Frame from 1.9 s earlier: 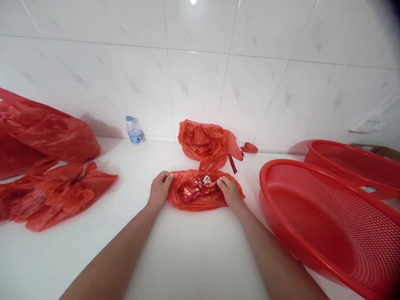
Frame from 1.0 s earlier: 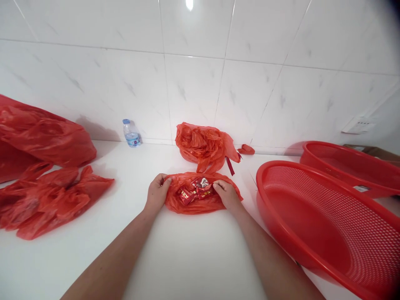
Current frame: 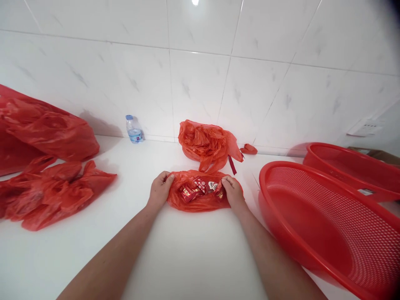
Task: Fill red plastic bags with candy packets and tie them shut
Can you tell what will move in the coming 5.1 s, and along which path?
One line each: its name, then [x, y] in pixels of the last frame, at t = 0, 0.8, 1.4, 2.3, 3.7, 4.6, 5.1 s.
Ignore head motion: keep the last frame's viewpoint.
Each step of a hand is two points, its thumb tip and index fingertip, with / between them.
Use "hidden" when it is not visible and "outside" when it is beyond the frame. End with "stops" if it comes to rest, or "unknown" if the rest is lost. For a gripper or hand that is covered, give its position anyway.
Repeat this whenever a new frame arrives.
left hand: [174, 176]/[173, 181] [175, 177]/[174, 182] [196, 198]/[197, 185] [192, 201]/[194, 189] [188, 188]/[188, 197] [189, 191]/[192, 191] [185, 191]/[191, 194]
right hand: [224, 179]/[222, 186] [222, 179]/[220, 182] [224, 179]/[220, 182] [223, 180]/[220, 183] [231, 178]/[227, 181] [216, 183]/[212, 184] [203, 193]/[204, 195]

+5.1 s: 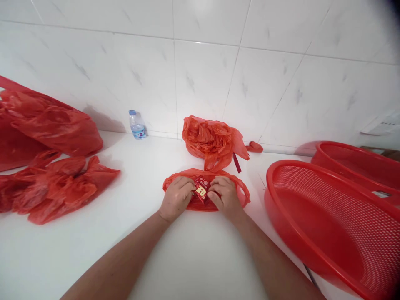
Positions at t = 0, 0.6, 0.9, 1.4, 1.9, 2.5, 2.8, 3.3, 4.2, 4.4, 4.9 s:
left hand: [189, 188]/[196, 192] [193, 189]/[196, 173] [198, 191]/[197, 174] [197, 191]/[198, 178] [192, 186]/[198, 182] [184, 185]/[193, 180] stops
right hand: [208, 191]/[209, 194] [211, 188]/[209, 194] [210, 188]/[208, 195] [209, 189]/[210, 198] [221, 180]/[217, 186] [223, 181]/[217, 177] [224, 179]/[219, 177] [224, 180]/[219, 179] [206, 196]/[206, 183] [209, 195]/[206, 182] [210, 194]/[209, 181]

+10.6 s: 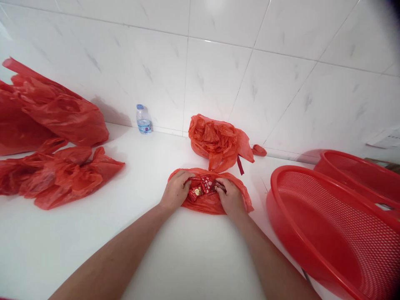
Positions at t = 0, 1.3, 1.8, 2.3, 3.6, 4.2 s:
red plastic bag with candy: [209, 194] [209, 194] [209, 194] [204, 198] [221, 210] [258, 235]
left hand: [187, 181]/[198, 178] [188, 179]/[197, 174] [182, 173]/[186, 164] [165, 182]/[165, 175] [189, 124]/[182, 89] [216, 136]/[220, 137]
right hand: [221, 188]/[215, 180] [217, 188]/[215, 181] [215, 187]/[210, 183] [226, 186]/[221, 177] [307, 157]/[298, 151] [267, 139]/[242, 137]

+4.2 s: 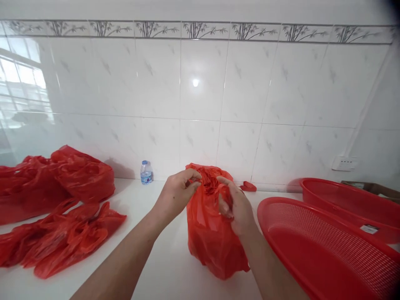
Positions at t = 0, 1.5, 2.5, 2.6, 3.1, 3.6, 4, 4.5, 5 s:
red plastic bag with candy: [216, 233] [209, 257] [229, 261] [229, 260] [153, 209] [97, 222] [93, 221] stops
bundle of red plastic bags: [209, 172] [209, 172] [209, 172] [209, 172] [209, 172] [217, 182] [220, 183] [230, 181] [227, 181]
left hand: [199, 183]/[202, 183] [194, 219]/[194, 225] [231, 248]/[224, 218] [229, 258]/[217, 214] [137, 202]/[144, 192] [97, 227]/[94, 219] [178, 192]/[179, 184] [217, 181]/[216, 178] [204, 185]/[207, 173]
right hand: [229, 181]/[218, 180] [201, 218]/[195, 216] [213, 216]/[212, 209] [214, 215]/[212, 208] [215, 212]/[215, 206] [213, 217]/[211, 213] [214, 218]/[210, 218] [215, 215]/[210, 215] [215, 212]/[211, 214]

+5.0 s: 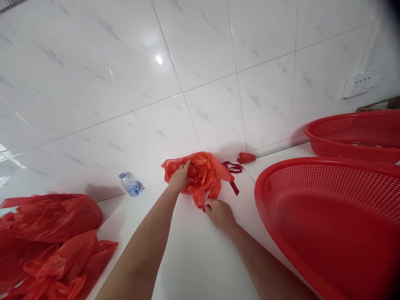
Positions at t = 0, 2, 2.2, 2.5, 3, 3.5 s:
empty red plastic bag: [189, 173] [167, 236] [180, 241] [188, 251] [188, 250] [184, 255]
bundle of red plastic bags: [201, 175] [195, 179] [191, 176] [193, 178] [193, 177] [183, 188]
left hand: [190, 179]/[191, 165] [163, 231]/[163, 228] [187, 252]/[187, 234] [192, 271]/[190, 231] [195, 268]/[184, 227] [180, 255]/[177, 225]
right hand: [209, 207]/[206, 211] [205, 196]/[204, 191] [200, 182]/[201, 172] [188, 183]/[185, 174] [179, 186]/[182, 181] [182, 263]/[179, 234]

